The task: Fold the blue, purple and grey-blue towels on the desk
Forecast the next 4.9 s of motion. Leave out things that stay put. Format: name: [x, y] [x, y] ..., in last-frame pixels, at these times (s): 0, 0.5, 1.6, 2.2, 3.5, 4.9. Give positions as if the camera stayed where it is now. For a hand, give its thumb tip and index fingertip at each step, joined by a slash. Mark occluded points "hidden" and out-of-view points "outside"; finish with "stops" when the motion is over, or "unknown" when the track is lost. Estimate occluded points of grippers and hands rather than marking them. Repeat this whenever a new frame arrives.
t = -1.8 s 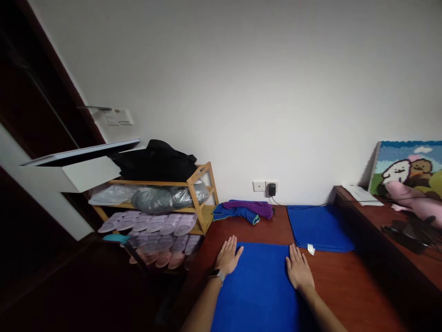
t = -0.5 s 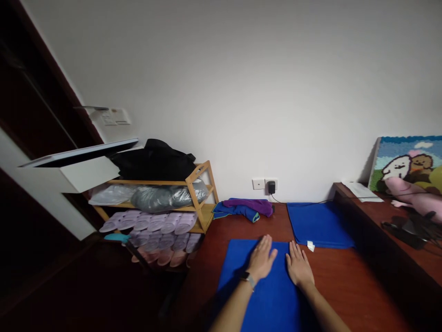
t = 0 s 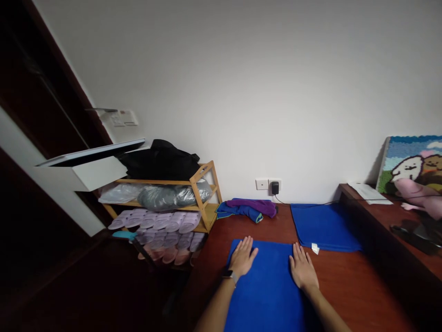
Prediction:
left hand: [257, 249]/[254, 238] [273, 256]/[272, 241] [243, 261]/[235, 248] [287, 281]/[283, 262] [290, 302]/[286, 276] [294, 318]/[290, 287]
right hand: [290, 256]/[294, 244] [291, 257]/[294, 245] [291, 277]/[297, 262] [292, 279]/[296, 263] [297, 300]/[300, 279] [301, 327]/[300, 301]

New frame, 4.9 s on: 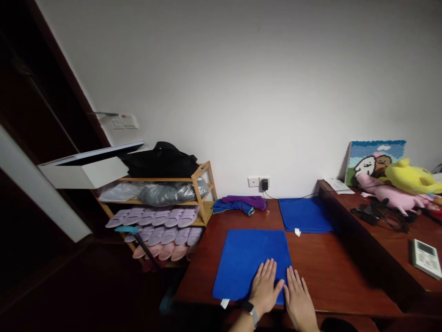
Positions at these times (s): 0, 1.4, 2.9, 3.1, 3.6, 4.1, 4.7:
left hand: [279, 280]/[276, 260] [261, 254]/[260, 238] [252, 238]/[248, 229] [238, 236]/[233, 228] [262, 254]/[259, 240] [251, 254]/[245, 241] [261, 251]/[258, 239]
right hand: [285, 288]/[284, 272] [277, 239]/[280, 230] [276, 238]/[280, 229] [276, 238]/[280, 230] [277, 238]/[280, 230] [277, 249]/[281, 240] [278, 253]/[281, 243]

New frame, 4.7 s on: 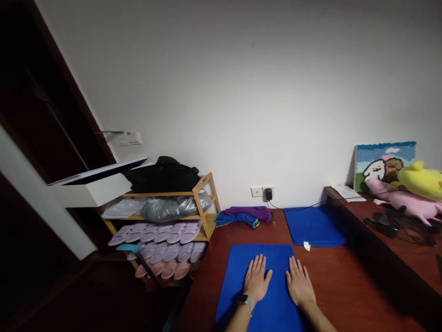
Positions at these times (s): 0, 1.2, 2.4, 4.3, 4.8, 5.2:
left hand: [269, 270]/[265, 256] [287, 290]/[284, 270] [285, 301]/[281, 278] unknown
right hand: [287, 272]/[290, 259] [289, 285]/[290, 270] [292, 306]/[294, 286] [296, 246]/[298, 238] [282, 264]/[284, 252] [279, 256]/[283, 245]

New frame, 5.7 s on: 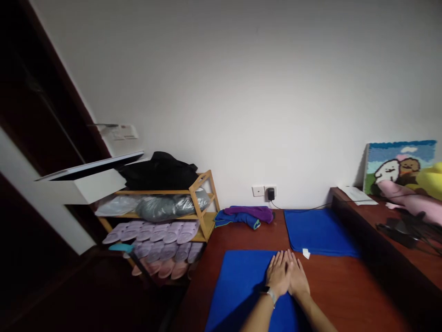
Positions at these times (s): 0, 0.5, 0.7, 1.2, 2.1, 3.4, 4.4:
left hand: [289, 263]/[286, 251] [240, 258]/[235, 246] [241, 258]/[235, 247] [255, 256]/[250, 244] [241, 257]/[236, 244] [239, 275]/[233, 260] [232, 291]/[226, 272]
right hand: [285, 269]/[284, 253] [283, 265]/[287, 252] [283, 265]/[287, 253] [281, 265]/[286, 253] [281, 266]/[286, 254] [283, 287]/[289, 271] unknown

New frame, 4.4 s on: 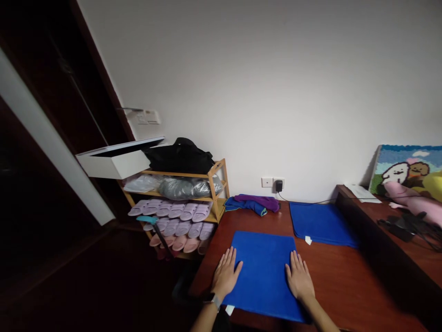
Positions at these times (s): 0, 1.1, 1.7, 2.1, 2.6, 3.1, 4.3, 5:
left hand: [241, 261]/[236, 247] [285, 282]/[286, 263] [239, 276]/[237, 257] [236, 270]/[233, 254] [278, 281]/[277, 260] [239, 285]/[237, 263] [265, 264]/[261, 249] [241, 257]/[234, 243]

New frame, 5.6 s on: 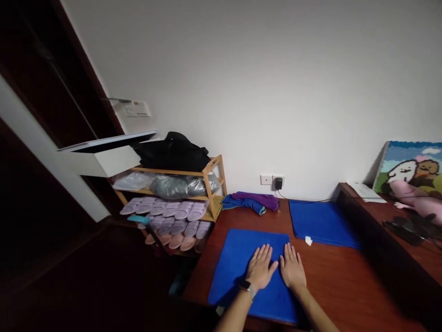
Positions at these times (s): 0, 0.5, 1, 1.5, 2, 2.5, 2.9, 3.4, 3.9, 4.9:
left hand: [274, 262]/[271, 246] [242, 253]/[236, 240] [246, 252]/[243, 238] [267, 242]/[264, 231] [242, 232]/[237, 224] [278, 245]/[275, 234] [239, 232]/[235, 223] [278, 249]/[276, 235] [241, 237]/[236, 227] [275, 255]/[273, 240]
right hand: [282, 257]/[285, 246] [281, 251]/[285, 240] [279, 245]/[283, 235] [280, 246]/[284, 235] [279, 244]/[283, 234] [281, 248]/[283, 237] [279, 245]/[284, 235] [280, 246]/[282, 236] [280, 244]/[284, 234] [281, 252]/[285, 241]

